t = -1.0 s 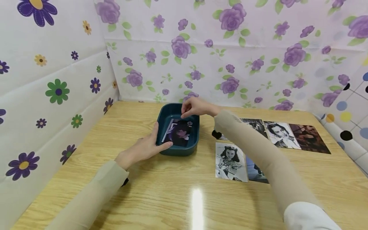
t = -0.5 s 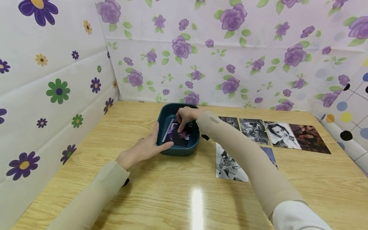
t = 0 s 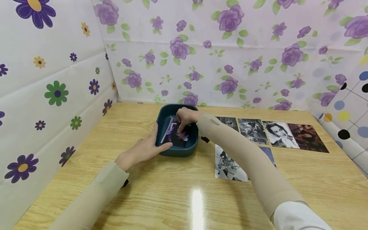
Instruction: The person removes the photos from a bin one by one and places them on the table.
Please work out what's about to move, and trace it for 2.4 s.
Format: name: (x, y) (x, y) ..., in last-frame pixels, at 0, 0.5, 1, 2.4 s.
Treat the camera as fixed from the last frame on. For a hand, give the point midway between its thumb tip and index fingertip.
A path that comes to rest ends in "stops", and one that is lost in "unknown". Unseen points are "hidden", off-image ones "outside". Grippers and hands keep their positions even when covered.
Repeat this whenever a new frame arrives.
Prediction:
dark purple portrait photo: (175, 132) (176, 127) (208, 121) (298, 169)
right hand: (177, 127) (177, 116) (207, 112) (287, 155)

